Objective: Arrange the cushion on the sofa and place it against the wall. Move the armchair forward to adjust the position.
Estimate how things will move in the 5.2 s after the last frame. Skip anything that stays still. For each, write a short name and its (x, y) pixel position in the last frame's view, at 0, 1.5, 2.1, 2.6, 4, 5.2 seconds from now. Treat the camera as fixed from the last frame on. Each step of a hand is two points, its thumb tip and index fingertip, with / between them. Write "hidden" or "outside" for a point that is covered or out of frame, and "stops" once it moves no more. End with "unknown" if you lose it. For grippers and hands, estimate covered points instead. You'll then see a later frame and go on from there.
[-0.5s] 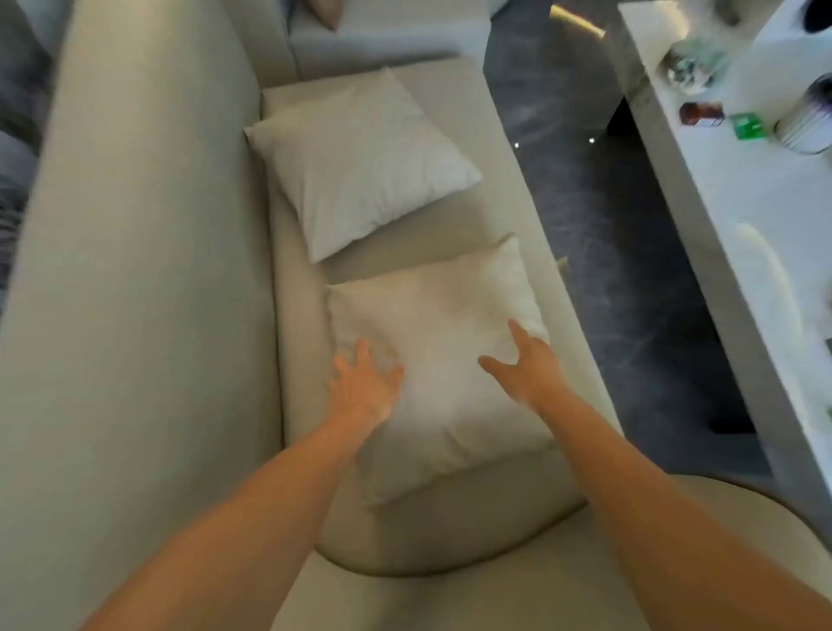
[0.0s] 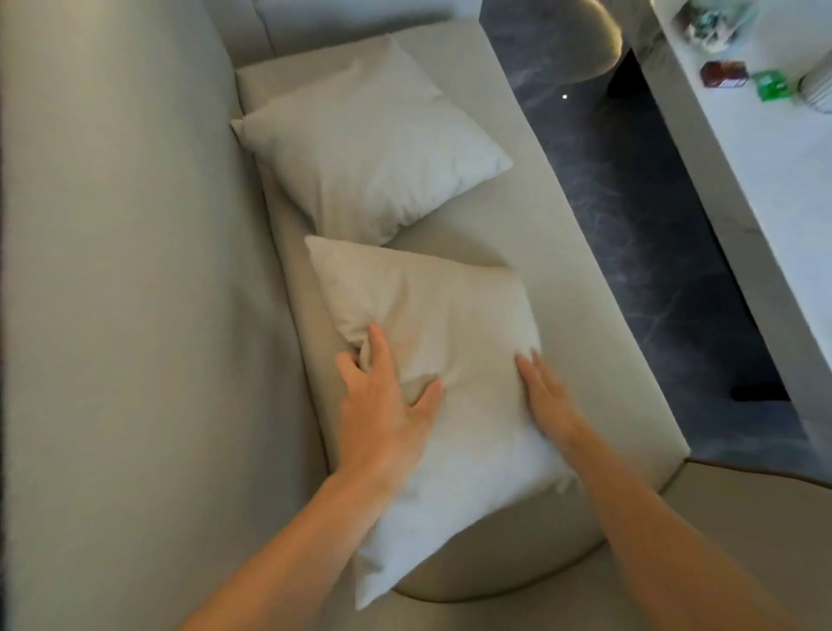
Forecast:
cream square cushion: (435, 397) (249, 341) stops
cream square cushion: (368, 141) (300, 101) (112, 84) (112, 127) stops
cream curved sofa: (403, 377) (403, 377) (403, 377) (403, 377) (415, 368) (359, 447)
left hand: (444, 379)/(374, 318) (308, 96)/(287, 52) (155, 171)/(167, 155) outside outside outside/(149, 617)
right hand: (514, 361)/(523, 351) (366, 131)/(376, 156) (304, 238)/(312, 252) outside outside outside/(395, 591)

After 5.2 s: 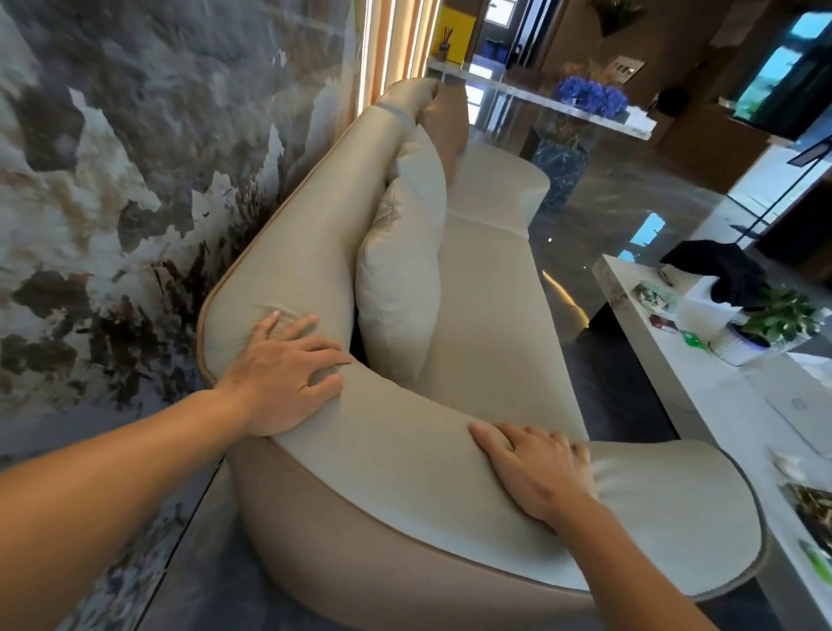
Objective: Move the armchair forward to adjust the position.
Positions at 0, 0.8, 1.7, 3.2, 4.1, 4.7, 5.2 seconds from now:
cream curved sofa: (462, 358) (450, 358) outside stops
left hand: (344, 369)/(356, 352) (338, 365)/(338, 350) unknown

